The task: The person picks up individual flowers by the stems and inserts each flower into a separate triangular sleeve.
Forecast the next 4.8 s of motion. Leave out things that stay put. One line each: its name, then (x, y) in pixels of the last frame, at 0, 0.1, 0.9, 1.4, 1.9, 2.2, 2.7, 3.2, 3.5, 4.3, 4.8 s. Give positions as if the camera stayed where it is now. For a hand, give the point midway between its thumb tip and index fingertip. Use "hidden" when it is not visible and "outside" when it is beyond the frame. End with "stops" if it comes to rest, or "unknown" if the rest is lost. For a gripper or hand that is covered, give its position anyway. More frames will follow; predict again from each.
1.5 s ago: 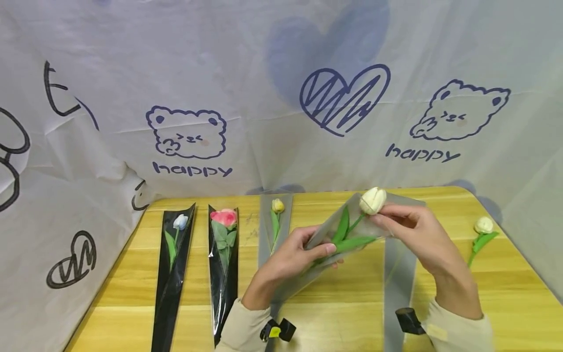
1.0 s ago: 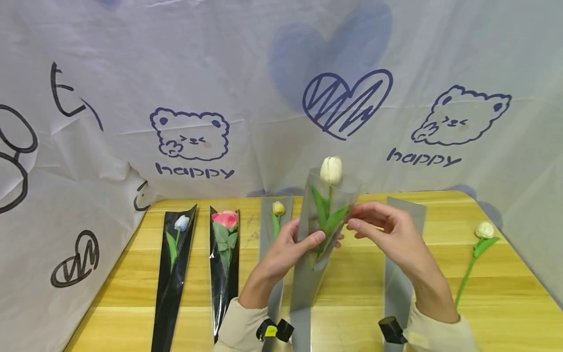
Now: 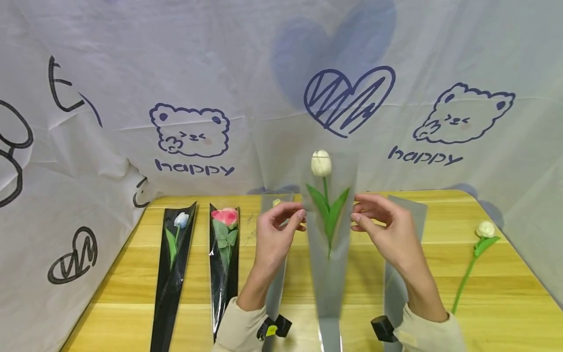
white tulip with green leaves: (330, 223) (330, 222) (322, 211) (330, 210) (322, 222) (315, 234) (312, 236) (307, 229) stops
translucent gray triangular sleeve: (330, 244) (330, 243) (321, 220) (328, 228) (322, 246) (315, 261) (311, 266) (304, 249) stops
white tulip with green leaves: (470, 267) (470, 267) (470, 267) (470, 267) (470, 267) (470, 267) (470, 267) (466, 266) (464, 263) (454, 257) (420, 249)
translucent gray triangular sleeve: (395, 281) (395, 281) (395, 281) (395, 281) (395, 281) (395, 281) (395, 281) (395, 281) (402, 260) (346, 268) (305, 265)
left hand: (303, 208) (301, 206) (294, 201) (323, 225) (318, 233) (309, 236) (302, 235) (358, 244) (388, 250) (352, 247) (325, 234)
right hand: (346, 207) (348, 206) (347, 202) (352, 203) (392, 192) (426, 201) (448, 233) (462, 255) (459, 264) (451, 259) (427, 243)

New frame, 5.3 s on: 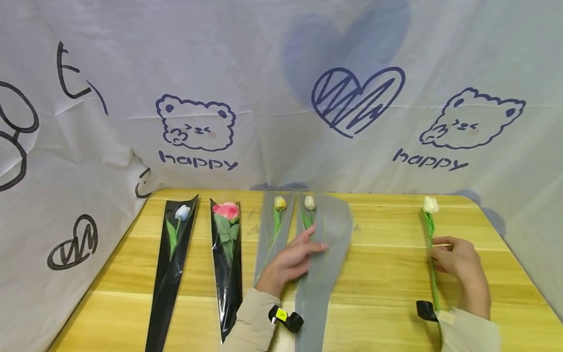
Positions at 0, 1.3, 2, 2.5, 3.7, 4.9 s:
white tulip with green leaves: (432, 249) (432, 208) (501, 188) (455, 190) (386, 210) (401, 213)
translucent gray triangular sleeve: (324, 266) (327, 258) (335, 240) (341, 243) (347, 250) (353, 258)
left hand: (320, 231) (317, 229) (322, 235) (328, 234) (337, 235) (343, 242)
right hand: (422, 241) (409, 205) (465, 188) (415, 191) (363, 216) (389, 199)

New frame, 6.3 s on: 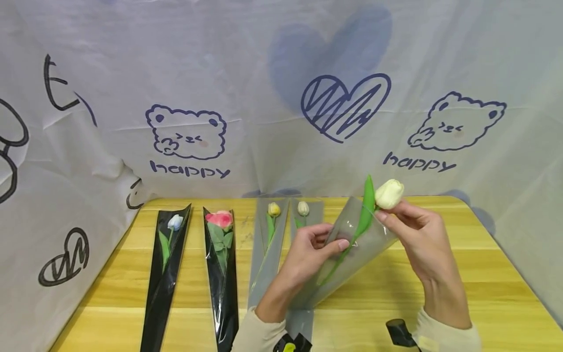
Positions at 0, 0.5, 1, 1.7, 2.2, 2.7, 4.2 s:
white tulip with green leaves: (356, 237) (358, 239) (365, 222) (362, 222) (355, 229) (348, 221) (358, 213)
translucent gray triangular sleeve: (330, 269) (332, 269) (335, 260) (339, 254) (334, 253) (334, 253) (355, 234)
left hand: (342, 235) (345, 238) (347, 259) (349, 245) (345, 239) (335, 230) (349, 234)
right hand: (369, 209) (373, 213) (377, 197) (386, 191) (392, 178) (363, 207) (389, 188)

